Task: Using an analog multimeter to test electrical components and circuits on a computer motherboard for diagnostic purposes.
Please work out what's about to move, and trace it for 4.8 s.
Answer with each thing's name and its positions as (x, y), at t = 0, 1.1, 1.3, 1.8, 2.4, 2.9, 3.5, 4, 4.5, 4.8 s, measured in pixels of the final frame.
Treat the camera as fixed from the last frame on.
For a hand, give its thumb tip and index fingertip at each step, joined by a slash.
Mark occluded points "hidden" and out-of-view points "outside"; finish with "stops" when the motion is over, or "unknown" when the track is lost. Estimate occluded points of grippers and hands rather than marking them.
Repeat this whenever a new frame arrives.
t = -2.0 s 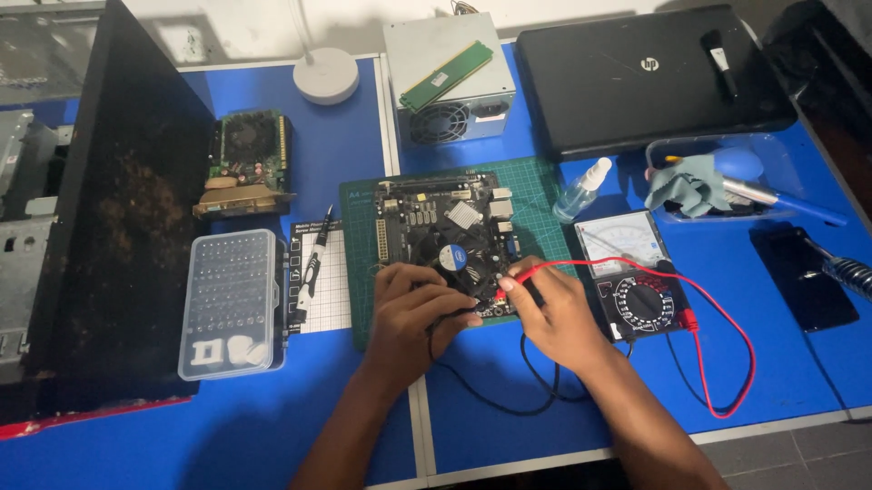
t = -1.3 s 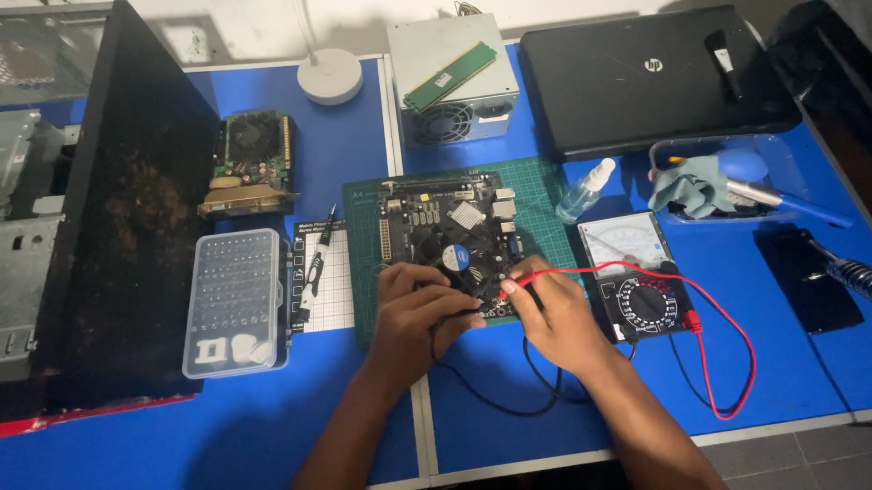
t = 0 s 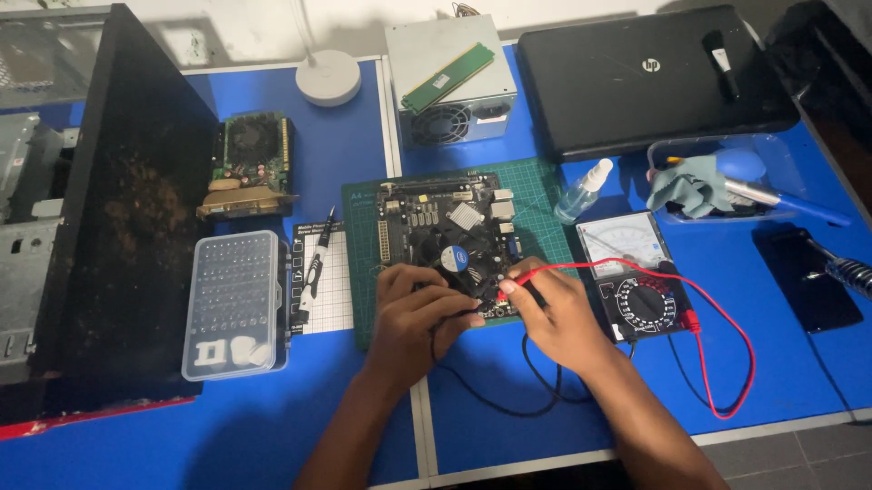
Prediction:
red multimeter probe: (519, 284) (550, 275) (549, 275) (547, 274) (539, 270) stops
black multimeter probe: (463, 312) (463, 320) (465, 321) (467, 317) (477, 319) stops
left hand: (480, 311)/(475, 306) (485, 322)/(483, 314) (487, 318)/(485, 312) (487, 318)/(479, 320) (493, 318)/(495, 327) (497, 320)/(489, 327) (503, 322)/(479, 327) (498, 320)/(485, 324) (499, 319)/(483, 317) (501, 322)/(485, 316)
right hand: (504, 285)/(506, 286) (545, 264)/(544, 272) (542, 266)/(538, 272) (545, 267)/(541, 276) (529, 264)/(531, 277) (532, 261)/(536, 277) (536, 260)/(543, 281) (539, 259)/(543, 274) (532, 260)/(536, 278) (537, 258)/(535, 272)

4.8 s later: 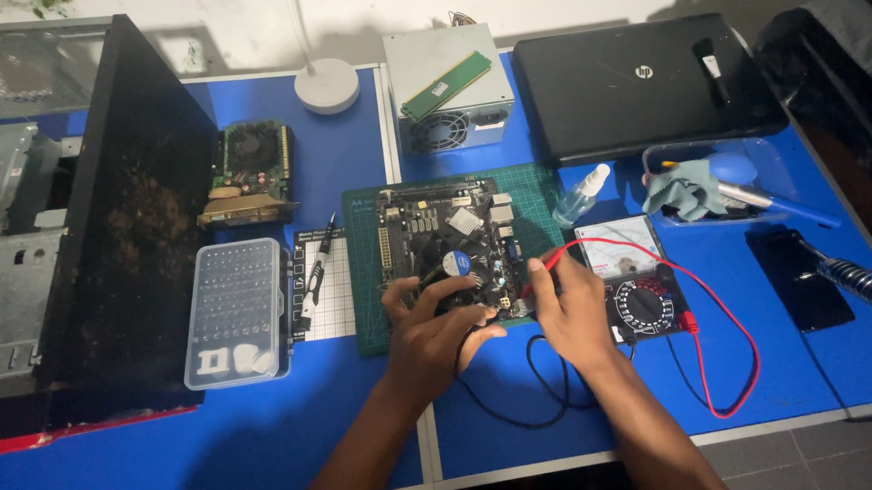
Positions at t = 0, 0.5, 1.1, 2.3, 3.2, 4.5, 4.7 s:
red multimeter probe: (542, 271) (542, 272) (538, 274) (522, 297) stops
black multimeter probe: (482, 324) (481, 324) (481, 324) (459, 325) stops
left hand: (503, 326)/(487, 320) (503, 329)/(487, 320) (501, 327)/(485, 319) (482, 329)/(460, 328) stops
right hand: (536, 262)/(535, 276) (536, 263)/(536, 276) (529, 264)/(530, 278) (510, 291)/(519, 296) stops

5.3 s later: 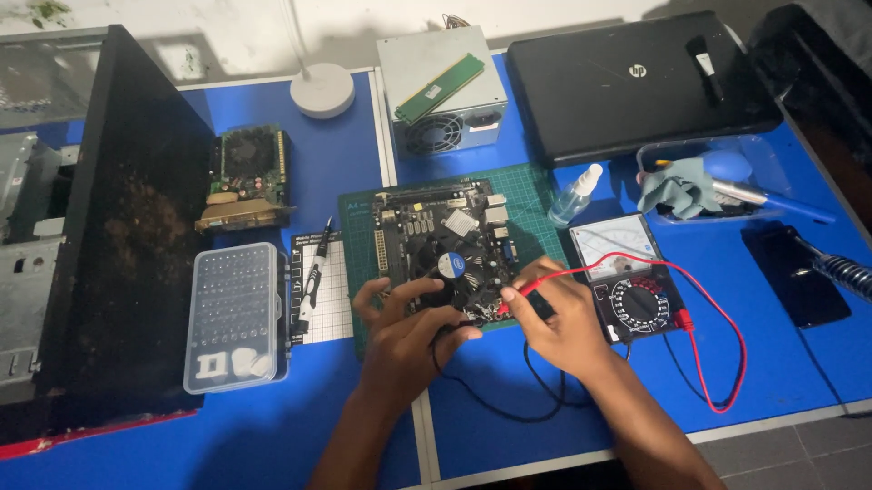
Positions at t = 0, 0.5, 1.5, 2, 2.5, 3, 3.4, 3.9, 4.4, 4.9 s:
red multimeter probe: (520, 295) (517, 298) (515, 299) (516, 298) (511, 303) (510, 303) (511, 304) (509, 311) stops
right hand: (506, 289)/(516, 293) (502, 294)/(512, 296) (501, 296)/(511, 297) (502, 295)/(512, 293) (493, 304)/(505, 302) (494, 303)/(504, 301) (490, 307)/(500, 308) (485, 311)/(499, 315) stops

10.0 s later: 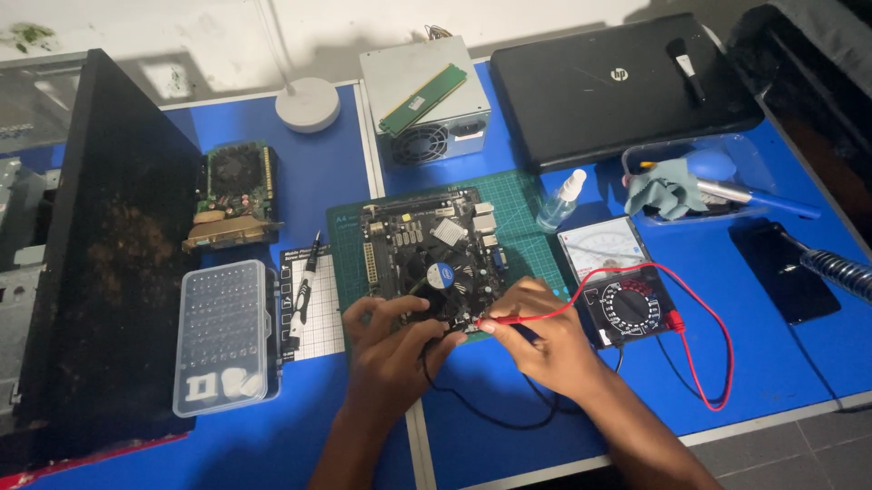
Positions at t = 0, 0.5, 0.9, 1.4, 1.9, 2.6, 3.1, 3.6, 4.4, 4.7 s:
red multimeter probe: (503, 321) (502, 322) (502, 322) (501, 324) (502, 326) (504, 327) (504, 327) (505, 329) (487, 347) (488, 346)
black multimeter probe: (441, 336) (442, 336) (442, 336) (440, 335) (413, 349) (391, 337) (419, 389) (396, 349) (419, 342) (424, 342)
left hand: (464, 337)/(442, 338) (463, 336)/(441, 340) (463, 333)/(441, 340) (461, 334)/(441, 339) (439, 335)/(417, 347) (405, 339)/(387, 336) (415, 389)/(399, 383) (412, 351)/(403, 346) (413, 349)/(414, 347) (418, 353)/(421, 344)
right hand: (482, 323)/(490, 326) (481, 323)/(491, 329) (480, 323)/(491, 329) (480, 325)/(494, 333) (485, 327)/(493, 330) (488, 325)/(496, 332) (491, 328)/(496, 325) (490, 327)/(498, 327) (468, 343)/(471, 352) (470, 345)/(470, 351)

